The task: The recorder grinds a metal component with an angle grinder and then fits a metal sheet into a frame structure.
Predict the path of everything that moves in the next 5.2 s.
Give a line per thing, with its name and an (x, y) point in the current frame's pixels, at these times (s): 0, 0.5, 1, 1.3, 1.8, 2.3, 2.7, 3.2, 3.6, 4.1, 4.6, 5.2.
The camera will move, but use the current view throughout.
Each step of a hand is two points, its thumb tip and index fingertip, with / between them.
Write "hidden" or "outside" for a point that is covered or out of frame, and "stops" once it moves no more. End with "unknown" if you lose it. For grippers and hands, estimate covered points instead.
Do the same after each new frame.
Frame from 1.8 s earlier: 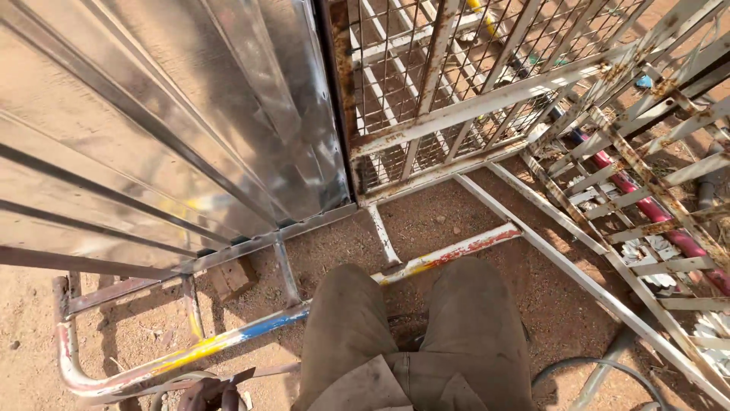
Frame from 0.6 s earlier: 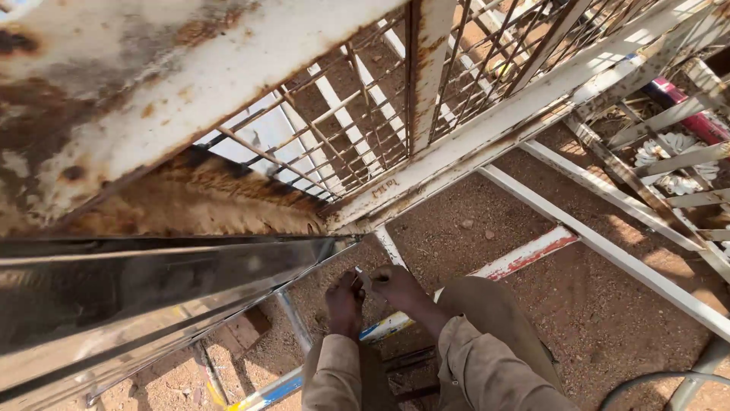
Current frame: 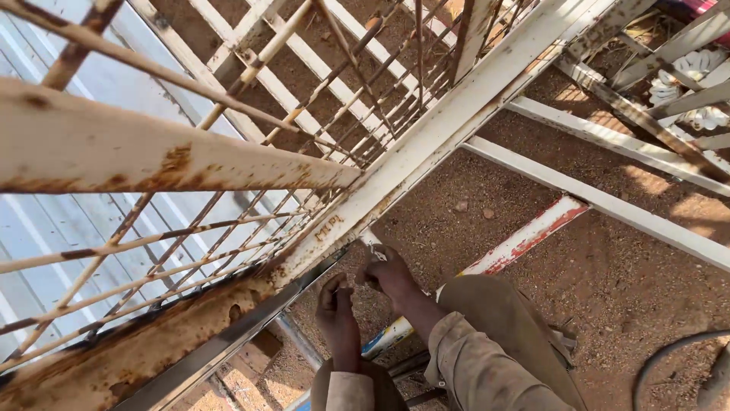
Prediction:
small shiny metal piece: (360, 282) hidden hidden hidden hidden hidden hidden hidden hidden (340, 263) stops
left hand: (345, 287)/(346, 277) (304, 402)/(295, 379) (354, 376)/(344, 357) (355, 375)/(349, 360) (350, 374)/(345, 363) (351, 378)/(347, 366) stops
right hand: (368, 269)/(371, 248) (369, 255)/(380, 245) (363, 252)/(367, 247) (364, 254)/(363, 256) (355, 264)/(349, 274) (354, 260)/(357, 274) (344, 271)/(351, 288) (353, 266)/(357, 279) (353, 262)/(356, 275) (350, 264)/(355, 277) (352, 265)/(356, 279) (350, 270)/(352, 281)

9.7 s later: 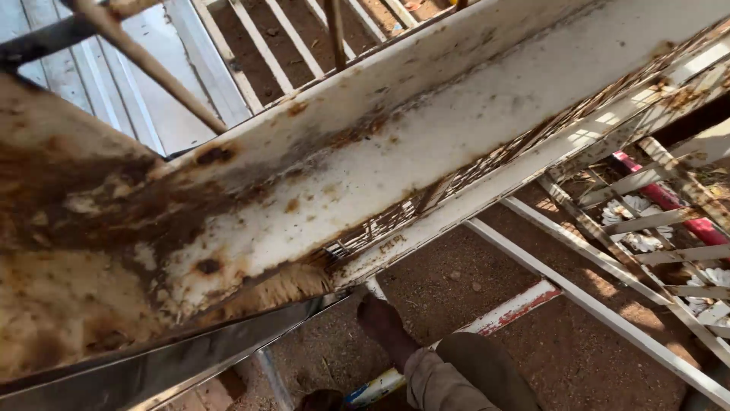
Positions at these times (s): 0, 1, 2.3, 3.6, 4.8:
left hand: (350, 410)/(340, 402) outside/(339, 403) (341, 410)/(338, 398) (360, 313)/(348, 298) (356, 311)/(348, 301)
right hand: (359, 309)/(366, 303) (350, 318)/(359, 315) (354, 317)/(354, 324) (356, 300)/(351, 296) (360, 303)/(354, 297)

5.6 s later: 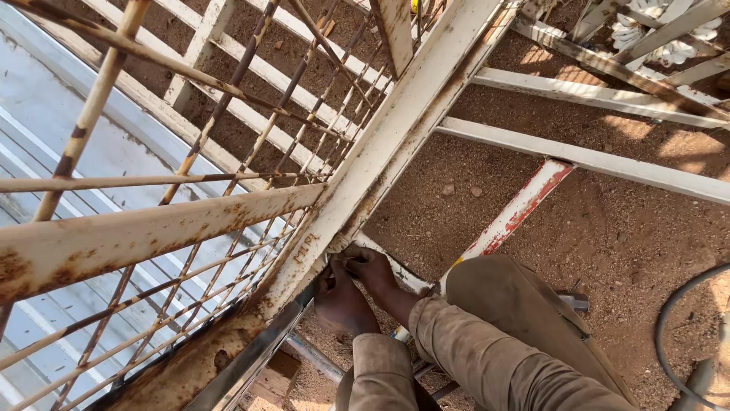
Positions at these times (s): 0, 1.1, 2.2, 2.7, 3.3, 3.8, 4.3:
small shiny metal piece: (327, 259) (331, 266) (334, 273) (328, 271) (328, 271) hidden hidden
right hand: (345, 262)/(343, 258) (351, 245)/(349, 245) (349, 259)/(344, 262) (345, 257)/(343, 261) (348, 259)/(342, 260) stops

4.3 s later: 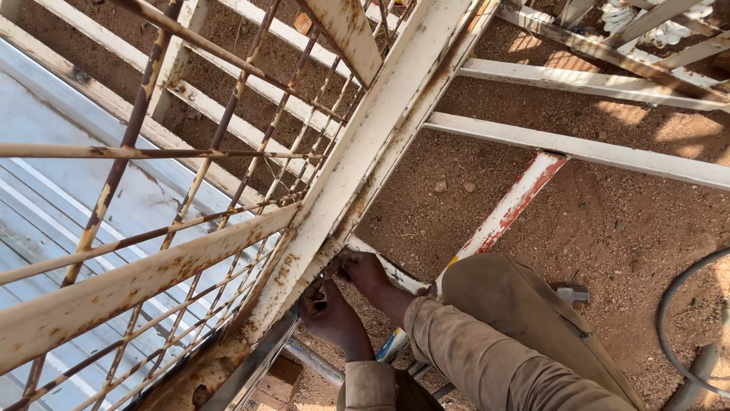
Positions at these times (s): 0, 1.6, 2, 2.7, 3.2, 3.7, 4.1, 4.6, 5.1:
left hand: (325, 280)/(321, 282) outside/(294, 406) (344, 291)/(322, 282) (340, 275)/(323, 277) (339, 275)/(322, 275) (343, 274)/(328, 276) (339, 276)/(325, 277) (339, 278)/(323, 281) (353, 359)/(340, 353)

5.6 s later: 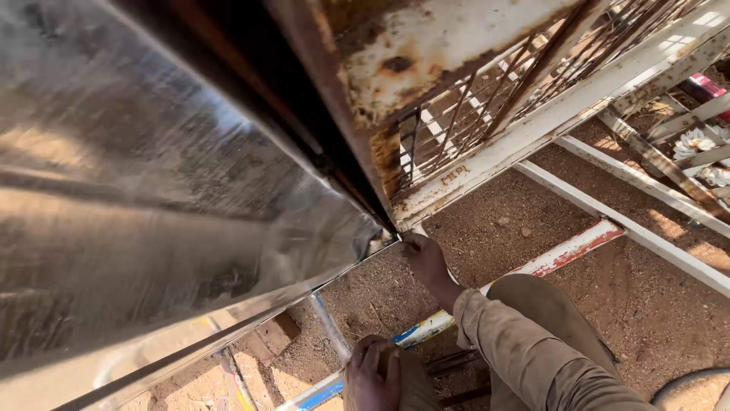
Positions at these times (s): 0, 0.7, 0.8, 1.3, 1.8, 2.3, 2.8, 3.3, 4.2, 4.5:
small shiny metal piece: (399, 237) (398, 235) (399, 235) (395, 240) (398, 235) (393, 235) (397, 237) (394, 238) (389, 257) (392, 262)
left hand: (394, 352)/(388, 343) (394, 352)/(388, 342) (392, 354)/(388, 345) (381, 364)/(379, 357) (397, 349)/(395, 342) (397, 345)/(394, 343) (397, 347)/(394, 345) (397, 348)/(393, 345) (388, 284)/(379, 274) (401, 264)/(393, 255)
right hand: (404, 245)/(399, 243) (405, 248)/(399, 234) (406, 250)/(398, 235) (391, 250)/(394, 244) (406, 242)/(403, 236) (400, 246)/(400, 236) (401, 246)/(402, 240) (408, 258)/(411, 246) (397, 291)/(399, 259) (402, 298)/(403, 261)

